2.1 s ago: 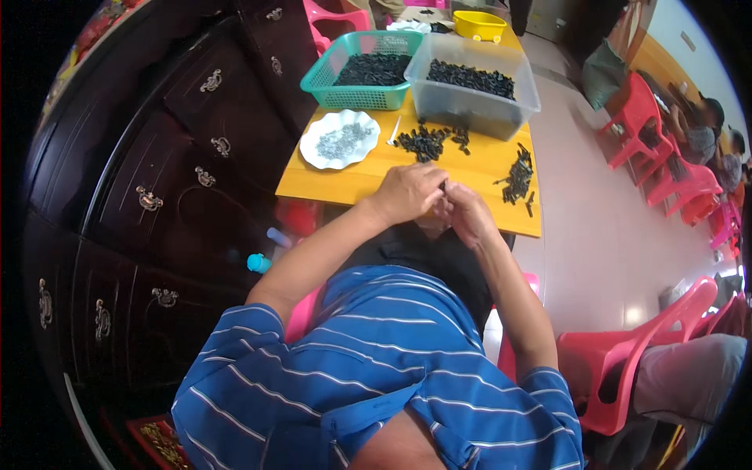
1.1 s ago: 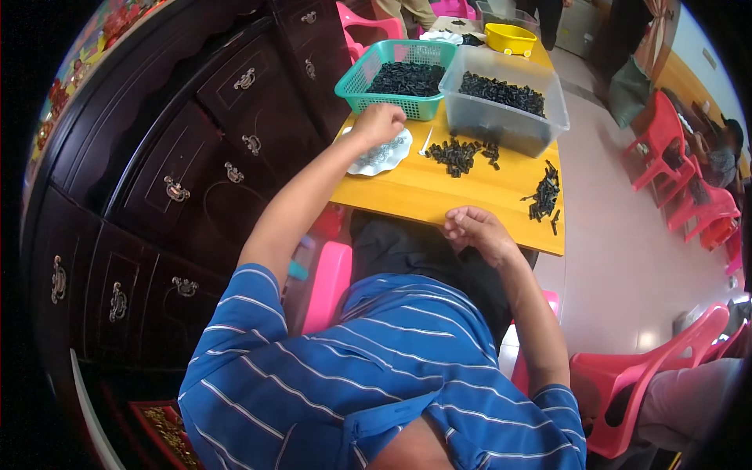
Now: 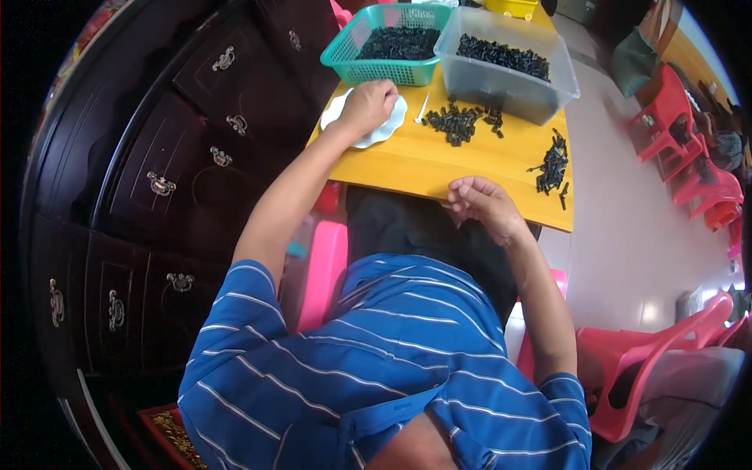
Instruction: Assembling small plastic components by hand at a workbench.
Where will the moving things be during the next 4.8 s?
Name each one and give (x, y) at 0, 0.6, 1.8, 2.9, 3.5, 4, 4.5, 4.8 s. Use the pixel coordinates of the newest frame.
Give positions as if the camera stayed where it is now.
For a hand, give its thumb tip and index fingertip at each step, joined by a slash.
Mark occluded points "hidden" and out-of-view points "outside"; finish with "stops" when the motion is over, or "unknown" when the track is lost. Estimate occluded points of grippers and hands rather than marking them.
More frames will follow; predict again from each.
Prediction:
tiny metal spring: hidden (488, 175) hidden hidden hidden hidden (461, 163) (462, 164)
left hand: (394, 95)/(392, 96) (480, 174)/(481, 169) (461, 155)/(457, 155) (462, 163)/(457, 154) (462, 164)/(459, 157) (459, 159)/(456, 164) (456, 162)/(451, 170) (457, 164)/(451, 169)
right hand: (463, 186)/(453, 189) (492, 178)/(478, 182) (466, 170)/(467, 173) (477, 158)/(475, 164) (473, 165)/(469, 172) (467, 164)/(467, 169) (488, 149)/(490, 150) (495, 142)/(497, 139)

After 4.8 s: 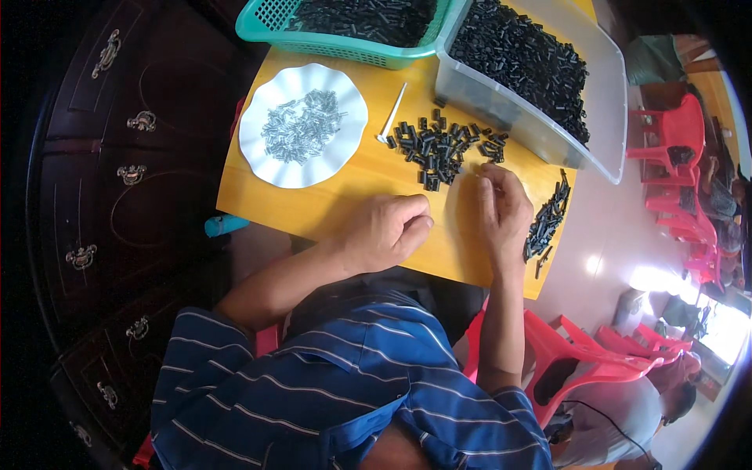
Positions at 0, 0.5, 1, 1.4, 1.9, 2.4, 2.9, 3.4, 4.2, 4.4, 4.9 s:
black plastic housing: hidden hidden (457, 171) (475, 199) (454, 227) (448, 229) (444, 234) (444, 234) (459, 230) stops
small black plastic insert: hidden hidden hidden hidden hidden hidden hidden hidden (426, 177) (427, 175) (448, 216)
tiny metal spring: (433, 222) (435, 224) (433, 220) (432, 218) (393, 203) (412, 180) (437, 233) (441, 234) hidden hidden hidden
left hand: (426, 221)/(417, 225) (428, 223)/(421, 224) (428, 225)/(422, 223) (428, 220)/(421, 220) (391, 206)/(383, 205) (407, 185)/(403, 188) (430, 234)/(427, 230) (436, 239)/(431, 232) (418, 182)/(422, 172) (419, 178)/(422, 171) (435, 215)/(439, 208)
right hand: (484, 181)/(488, 177) (481, 169)/(485, 165) (462, 177)/(466, 166) (476, 202)/(478, 196) (456, 230)/(456, 224) (449, 234)/(450, 229) (448, 237)/(444, 229) (448, 237)/(444, 228) (465, 232)/(460, 223) stops

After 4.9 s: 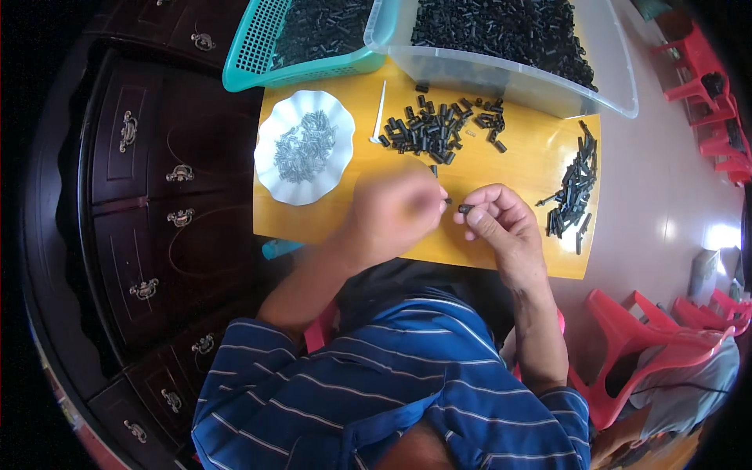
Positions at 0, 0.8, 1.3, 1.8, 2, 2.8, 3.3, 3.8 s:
small black plastic insert: (448, 201) (452, 217) (463, 193) (470, 195) (471, 199) hidden hidden hidden
left hand: (436, 203)/(435, 194) (440, 218)/(442, 214) (457, 214)/(458, 170) (469, 206)/(479, 175) (472, 209)/(482, 180) (477, 227)/(490, 194) (380, 169)/(383, 161) (400, 158)/(403, 142)
right hand: (472, 212)/(467, 202) (465, 217)/(462, 214) (480, 204)/(475, 196) (484, 204)/(474, 197) (489, 200)/(470, 196) (484, 206)/(461, 212) (435, 243)/(427, 237) (439, 240)/(435, 232)

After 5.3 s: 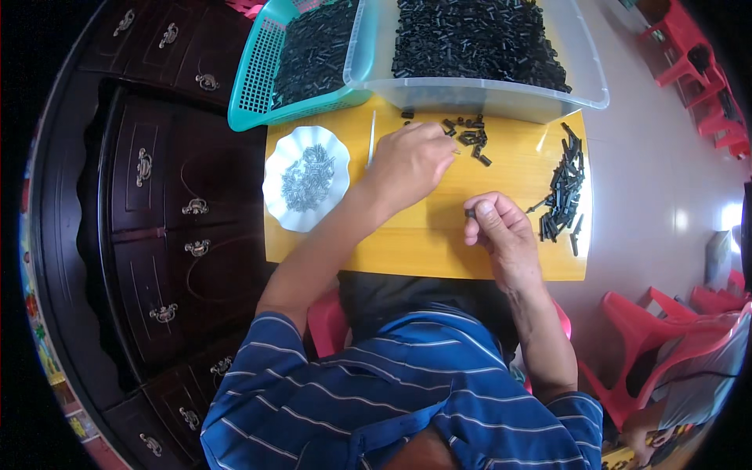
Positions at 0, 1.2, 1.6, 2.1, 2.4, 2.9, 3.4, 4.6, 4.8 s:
black plastic housing: (471, 213) (463, 215) hidden hidden hidden (489, 197) (488, 198) (469, 215) (471, 211)
left hand: (450, 157)/(451, 148) (449, 213)/(449, 202) (473, 196)/(477, 186) (496, 180)/(501, 165) (501, 173)/(507, 158) (463, 211)/(469, 199) (471, 204)/(477, 187) (418, 159)/(420, 146) (431, 166)/(432, 153)
right hand: (483, 202)/(467, 209) (473, 209)/(463, 208) (491, 202)/(486, 200) (495, 202)/(495, 199) (502, 199)/(497, 185) (494, 198)/(483, 184) (498, 196)/(492, 188) (479, 209)/(466, 208) (483, 207)/(471, 204)

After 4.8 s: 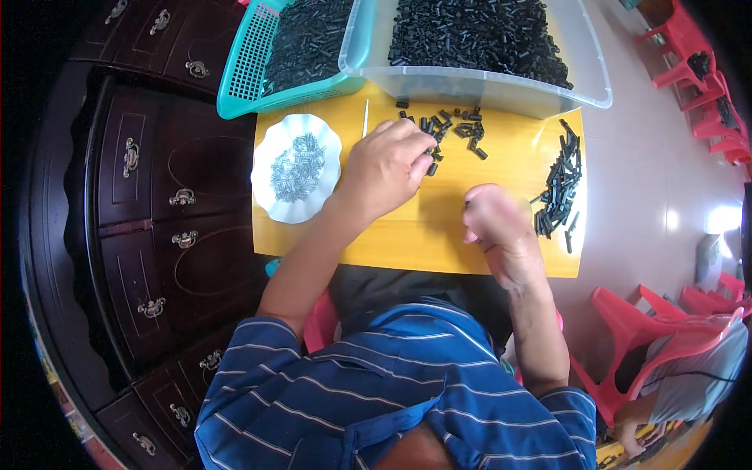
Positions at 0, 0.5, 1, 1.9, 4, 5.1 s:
left hand: (425, 158)/(427, 145) (438, 165)/(443, 156) (440, 156)/(440, 150) (438, 184)/(448, 172) (473, 214)/(488, 166) (473, 205)/(480, 183)

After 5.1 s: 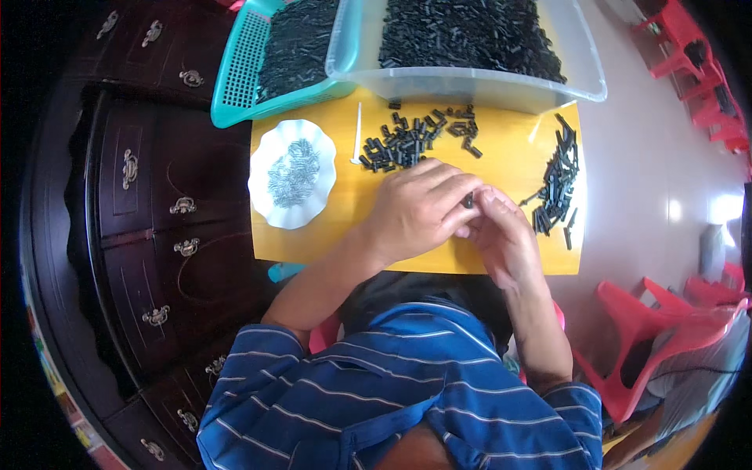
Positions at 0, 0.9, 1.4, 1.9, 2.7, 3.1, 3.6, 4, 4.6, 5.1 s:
black plastic housing: hidden hidden hidden hidden hidden (450, 202) (462, 218) (461, 241) stops
left hand: (470, 208)/(476, 185) (322, 121)/(314, 92) (425, 168)/(423, 158) (445, 207)/(445, 195) (331, 206)/(327, 195) (306, 198)/(306, 197) (306, 180)/(306, 179) (306, 176)/(305, 174) (306, 175)/(303, 173) (314, 195)/(308, 194)
right hand: (487, 194)/(470, 196) (459, 217)/(452, 207) (455, 223)/(449, 212) (469, 206)/(459, 201) unknown

